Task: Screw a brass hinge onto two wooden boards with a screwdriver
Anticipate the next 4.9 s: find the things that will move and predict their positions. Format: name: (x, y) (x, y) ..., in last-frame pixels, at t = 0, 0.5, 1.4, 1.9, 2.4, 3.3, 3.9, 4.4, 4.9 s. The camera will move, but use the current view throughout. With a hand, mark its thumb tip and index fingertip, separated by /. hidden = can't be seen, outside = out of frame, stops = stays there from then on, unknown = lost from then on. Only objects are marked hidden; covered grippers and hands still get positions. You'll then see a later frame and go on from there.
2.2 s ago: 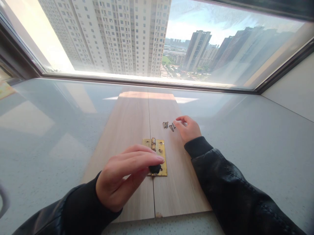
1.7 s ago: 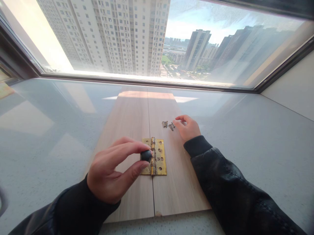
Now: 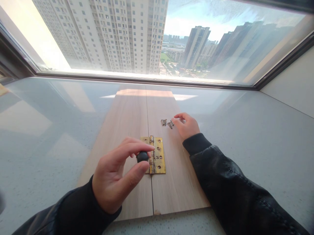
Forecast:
black-handled screwdriver: (143, 157) (148, 164) (149, 166) (137, 156) (134, 151) (144, 160) (142, 156) (139, 158) (133, 155)
left hand: (147, 163)/(153, 149) (149, 166)/(163, 165) (151, 170)/(162, 163) (139, 159)/(149, 148) (143, 156)/(137, 148) (145, 167)/(156, 152) (142, 165)/(149, 148) (139, 165)/(142, 149) (136, 163)/(139, 148)

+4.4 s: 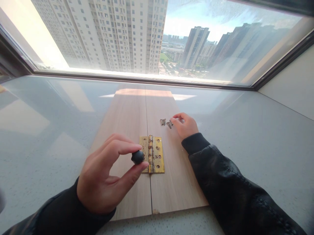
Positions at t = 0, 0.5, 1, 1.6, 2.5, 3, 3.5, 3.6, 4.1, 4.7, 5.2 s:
black-handled screwdriver: (138, 157) (132, 154) (144, 159) (138, 158) (145, 160) (146, 160) (152, 160) (151, 161) (145, 161) (140, 156) (134, 159)
left hand: (139, 164)/(141, 148) (135, 162)/(138, 147) (139, 162)/(150, 149) (140, 162)/(148, 147) (144, 165)/(152, 150) (147, 165)/(154, 153) (145, 166)/(156, 155) (145, 165)/(151, 152) (149, 165)/(153, 155) (142, 162)/(155, 147) (147, 165)/(144, 157)

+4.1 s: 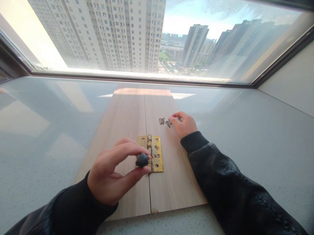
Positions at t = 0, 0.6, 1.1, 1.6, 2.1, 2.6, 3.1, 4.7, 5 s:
black-handled screwdriver: (142, 160) (136, 156) (131, 158) (130, 175) (134, 167) (140, 158) (142, 155) (103, 136) (104, 136)
left hand: (146, 164)/(150, 154) (139, 162)/(152, 146) (145, 164)/(141, 156) (137, 174)/(144, 179) (147, 168)/(140, 166) (142, 165)/(148, 167) (142, 161)/(145, 158) (114, 130)/(104, 138) (114, 131)/(104, 138)
right hand: (171, 118)/(172, 119) (171, 118)/(172, 119) (171, 118)/(172, 119) (171, 118)/(172, 119) (171, 118)/(171, 120) (171, 118)/(171, 120) (171, 118)/(171, 120) (136, 160)/(147, 167) (140, 159)/(145, 168)

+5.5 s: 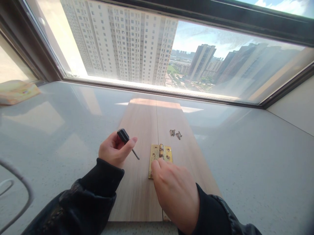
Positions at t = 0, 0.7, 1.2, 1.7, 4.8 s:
black-handled screwdriver: (127, 142) (128, 142) (128, 142) (128, 143) (93, 150)
small metal screw: hidden hidden hidden (178, 134) (179, 124)
left hand: (137, 138)/(127, 144) (138, 139)/(127, 144) (138, 138)/(128, 144) (138, 138)/(129, 143) (102, 155)/(101, 140)
right hand: (162, 172)/(156, 178) (156, 172)/(155, 177) (160, 176)/(153, 179) (181, 136)/(180, 134) (201, 155)/(202, 146)

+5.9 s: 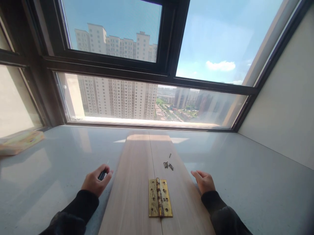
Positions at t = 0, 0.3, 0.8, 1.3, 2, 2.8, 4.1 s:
black-handled screwdriver: (103, 173) (104, 173) (108, 171) (109, 173) (106, 177) (116, 179) (82, 184)
left hand: (111, 171)/(107, 175) (114, 171)/(111, 174) (115, 172)/(113, 175) (114, 174)/(115, 173) (112, 176)/(114, 172) (119, 184)/(123, 172) (85, 187)/(94, 183)
right hand: (193, 171)/(200, 181) (193, 170)/(202, 180) (193, 169)/(203, 179) (191, 170)/(201, 180) (189, 171)/(200, 181) (188, 172)/(190, 176) (161, 175)/(160, 177)

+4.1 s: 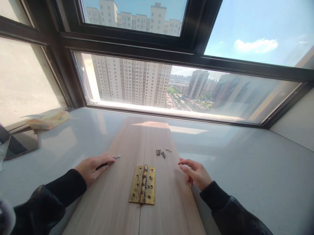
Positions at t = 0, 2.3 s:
black-handled screwdriver: (106, 163) (79, 132)
left hand: (108, 165)/(114, 162) (161, 169)/(148, 175)
right hand: (180, 164)/(179, 166) (183, 167)/(192, 179)

